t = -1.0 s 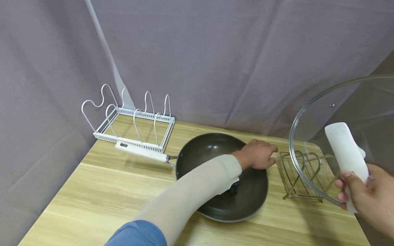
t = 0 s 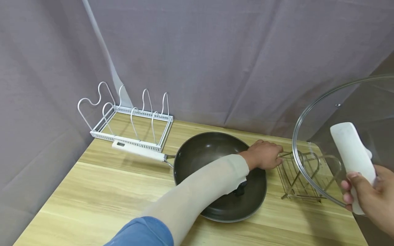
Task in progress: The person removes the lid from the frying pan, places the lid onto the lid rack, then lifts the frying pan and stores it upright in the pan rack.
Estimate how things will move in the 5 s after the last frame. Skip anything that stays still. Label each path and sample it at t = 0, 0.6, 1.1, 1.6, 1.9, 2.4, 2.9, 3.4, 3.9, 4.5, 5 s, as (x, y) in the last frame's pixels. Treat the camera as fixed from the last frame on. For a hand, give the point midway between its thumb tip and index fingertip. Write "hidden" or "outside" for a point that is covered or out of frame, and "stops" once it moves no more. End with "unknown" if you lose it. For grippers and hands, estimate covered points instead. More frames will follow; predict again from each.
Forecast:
glass lid with white handle: (360, 151) (363, 151) (364, 152) (366, 152) (368, 152) (373, 153) (378, 154) (378, 157) (371, 159) (366, 161) (363, 161)
left hand: (289, 155) (291, 155) (293, 154) (295, 154) stops
right hand: (350, 173) (356, 172) (363, 171) (364, 171) (366, 171) (374, 173) (380, 174) (373, 177) (366, 178) (357, 179) (353, 180)

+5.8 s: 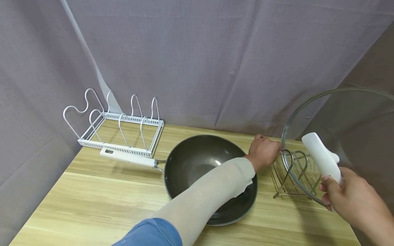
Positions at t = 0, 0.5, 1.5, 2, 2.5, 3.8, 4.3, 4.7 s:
glass lid with white handle: (340, 157) (339, 156) (336, 155) (336, 154) (334, 154) (329, 153) (331, 154) (332, 154)
right hand: (330, 175) (327, 175) (321, 176) (319, 175) (317, 175) (311, 174) (313, 174) (314, 174)

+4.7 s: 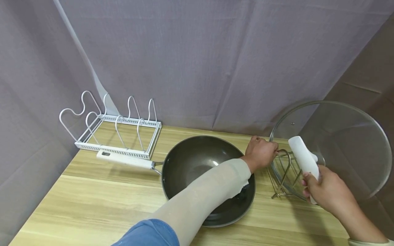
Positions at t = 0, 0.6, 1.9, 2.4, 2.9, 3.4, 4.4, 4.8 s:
glass lid with white handle: (328, 153) (332, 155) (332, 159) (330, 159) (328, 159) stops
left hand: (281, 153) (281, 154) (283, 155) (278, 156) (253, 156) (230, 153) (189, 151) (176, 151)
right hand: (311, 173) (313, 174) (316, 175) (321, 172) (325, 171) (326, 168) (295, 165) (275, 168)

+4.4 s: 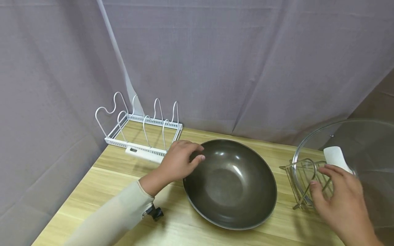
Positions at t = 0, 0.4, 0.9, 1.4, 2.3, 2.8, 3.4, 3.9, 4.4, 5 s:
left hand: (210, 153) (197, 152) (185, 153) (176, 156) (169, 162) stops
right hand: (321, 174) (298, 176) (294, 177) (291, 182) (281, 189) (282, 189) (281, 185) (281, 181) (280, 179) (279, 176)

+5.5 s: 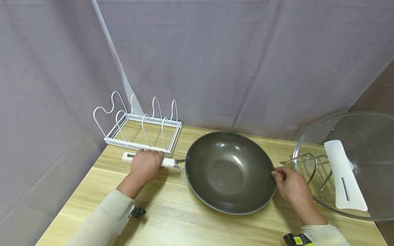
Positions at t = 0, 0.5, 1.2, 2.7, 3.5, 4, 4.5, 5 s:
dark frying pan with white handle: (230, 173) (230, 173) (230, 174) (230, 168) (229, 163) stops
left hand: (167, 163) (169, 164) (159, 164) (158, 166) (159, 167) stops
right hand: (279, 170) (281, 170) (279, 185) (279, 173) (277, 167) stops

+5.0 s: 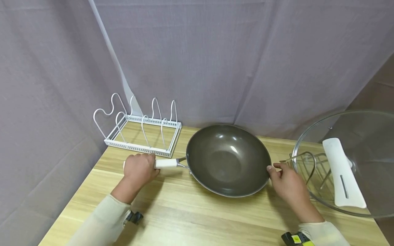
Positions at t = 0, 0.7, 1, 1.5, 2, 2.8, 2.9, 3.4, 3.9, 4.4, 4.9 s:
dark frying pan with white handle: (228, 161) (229, 161) (229, 161) (228, 158) (226, 156) (225, 153) (225, 152) (225, 150) stops
left hand: (161, 167) (163, 167) (163, 168) (163, 172) (165, 175) (168, 180) (167, 180) (169, 182) (170, 184) stops
right hand: (277, 165) (269, 178) (268, 178) (268, 173) (268, 167) (268, 159) (268, 158) (267, 153) (267, 157) (259, 168) (258, 165)

